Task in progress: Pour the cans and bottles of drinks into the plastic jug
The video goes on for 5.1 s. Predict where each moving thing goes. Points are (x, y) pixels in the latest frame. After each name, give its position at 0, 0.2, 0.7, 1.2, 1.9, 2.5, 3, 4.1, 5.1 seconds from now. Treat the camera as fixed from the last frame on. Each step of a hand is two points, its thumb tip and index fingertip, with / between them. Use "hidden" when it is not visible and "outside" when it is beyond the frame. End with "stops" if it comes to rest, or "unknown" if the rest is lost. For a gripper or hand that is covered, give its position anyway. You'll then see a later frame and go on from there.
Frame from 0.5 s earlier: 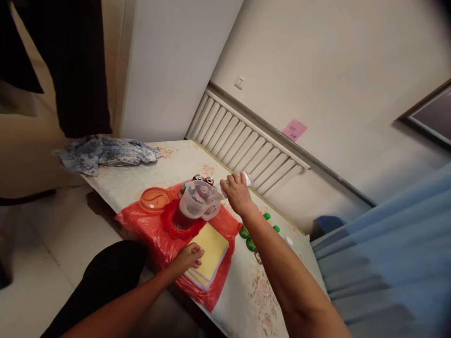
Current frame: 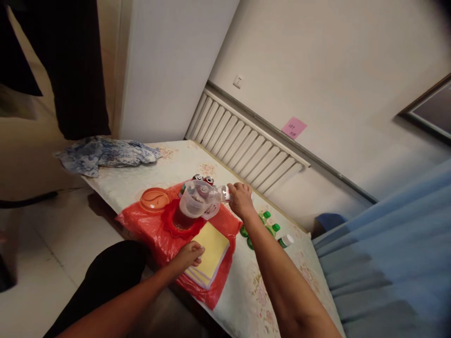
small clear plastic bottle: (232, 193) (229, 201) (230, 239) (234, 252) (236, 256) (238, 256) (237, 220) (223, 199) (223, 199)
white bottle cap: hidden hidden (221, 230) (229, 246) (235, 246) (238, 241) (246, 206) (231, 188) (231, 188)
left hand: (208, 247)/(200, 251) (210, 243)/(203, 247) (220, 233)/(220, 224) (224, 248)/(234, 240) (231, 250)/(240, 241) (227, 246)/(230, 234) (205, 248)/(206, 250) (202, 248)/(205, 249) (205, 247)/(206, 246)
right hand: (232, 197)/(227, 187) (228, 209)/(229, 200) (229, 250)/(231, 231) (232, 261)/(234, 240) (233, 268)/(236, 246) (235, 267)/(239, 243) (235, 224)/(238, 215) (225, 209)/(232, 202) (268, 248)/(274, 248)

